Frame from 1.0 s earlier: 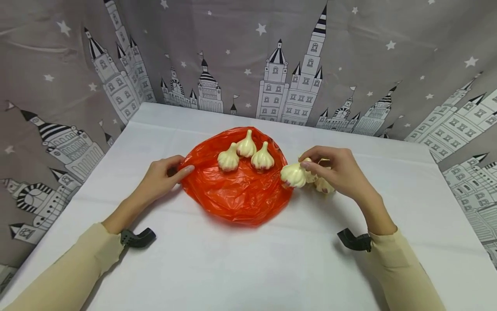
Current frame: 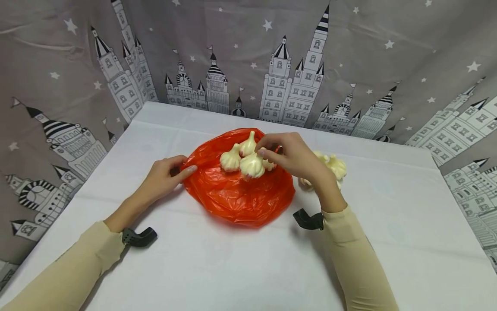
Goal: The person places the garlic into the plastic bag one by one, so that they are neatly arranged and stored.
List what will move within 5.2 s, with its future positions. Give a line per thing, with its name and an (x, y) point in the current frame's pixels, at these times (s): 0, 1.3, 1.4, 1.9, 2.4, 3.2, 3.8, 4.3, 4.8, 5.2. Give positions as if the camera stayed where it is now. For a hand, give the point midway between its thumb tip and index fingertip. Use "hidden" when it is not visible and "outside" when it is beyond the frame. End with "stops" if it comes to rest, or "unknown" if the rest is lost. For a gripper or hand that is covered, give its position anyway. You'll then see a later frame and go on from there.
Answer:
right hand: (249, 153) (238, 157) (238, 158) (242, 152) (250, 151) (294, 153) (332, 157) (321, 164) (319, 167) (324, 168)

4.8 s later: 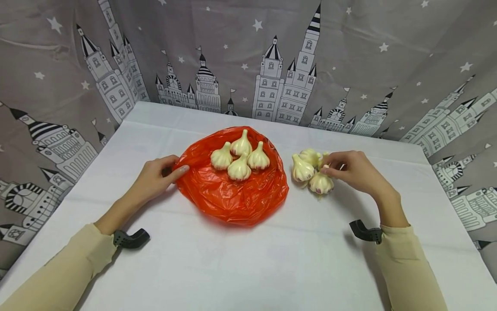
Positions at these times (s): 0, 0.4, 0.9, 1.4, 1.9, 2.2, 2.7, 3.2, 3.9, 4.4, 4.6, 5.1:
white garlic bulb: (321, 182) (325, 183) (329, 180) (327, 178) (309, 176) (296, 175) (271, 168) (264, 176) (264, 183) stops
right hand: (312, 170) (317, 171) (324, 166) (322, 166) (305, 163) (291, 160) (267, 153) (259, 161) (256, 171) (257, 167) (257, 166) (267, 161)

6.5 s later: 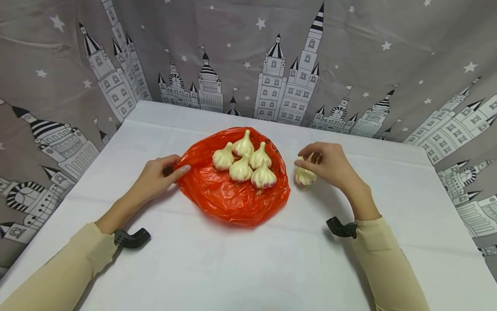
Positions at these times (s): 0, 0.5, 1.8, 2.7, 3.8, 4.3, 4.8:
white garlic bulb: (305, 175) (306, 176) (302, 168) (264, 163) (210, 167) (206, 171) (210, 177)
left hand: (181, 168) (181, 168) (180, 167) (181, 171) (181, 172) (183, 171) (183, 178)
right hand: (288, 160) (289, 164) (290, 153) (252, 150) (193, 154) (197, 160) (201, 166)

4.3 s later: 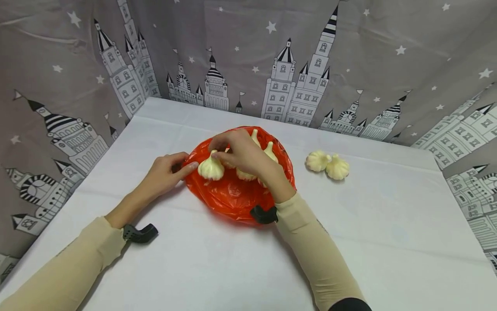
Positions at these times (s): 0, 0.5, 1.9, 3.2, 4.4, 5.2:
white garlic bulb: (337, 168) (337, 168) (337, 168) (337, 168) (337, 168) (330, 198)
left hand: (188, 165) (188, 173) (188, 173) (189, 172) (172, 175) (171, 176)
right hand: (203, 155) (206, 161) (292, 147) (330, 158) (320, 177) (324, 182)

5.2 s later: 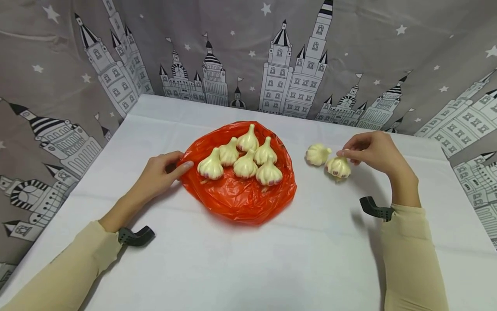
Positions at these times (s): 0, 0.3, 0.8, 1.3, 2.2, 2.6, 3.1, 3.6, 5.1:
white garlic bulb: (339, 167) (341, 162) (351, 149) (340, 151) (291, 153) (267, 155) (237, 169) (228, 176) (232, 186)
right hand: (332, 153) (334, 149) (348, 135) (338, 137) (285, 139) (258, 141) (227, 155) (218, 165) (266, 144)

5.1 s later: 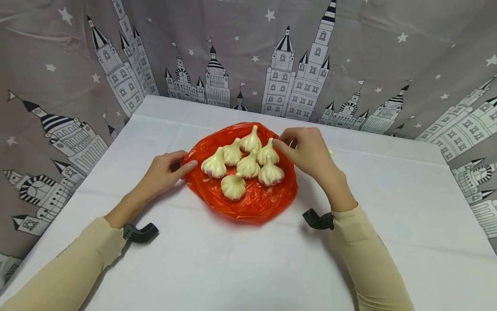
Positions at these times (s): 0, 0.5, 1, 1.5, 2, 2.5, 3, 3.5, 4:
white garlic bulb: (317, 155) (317, 155) (317, 155) (320, 155) (317, 145) (311, 147) (303, 150) (291, 156) (265, 179)
right hand: (267, 145) (312, 140) (317, 148) (320, 148) (321, 138) (313, 140) (307, 141) (295, 147) (266, 168)

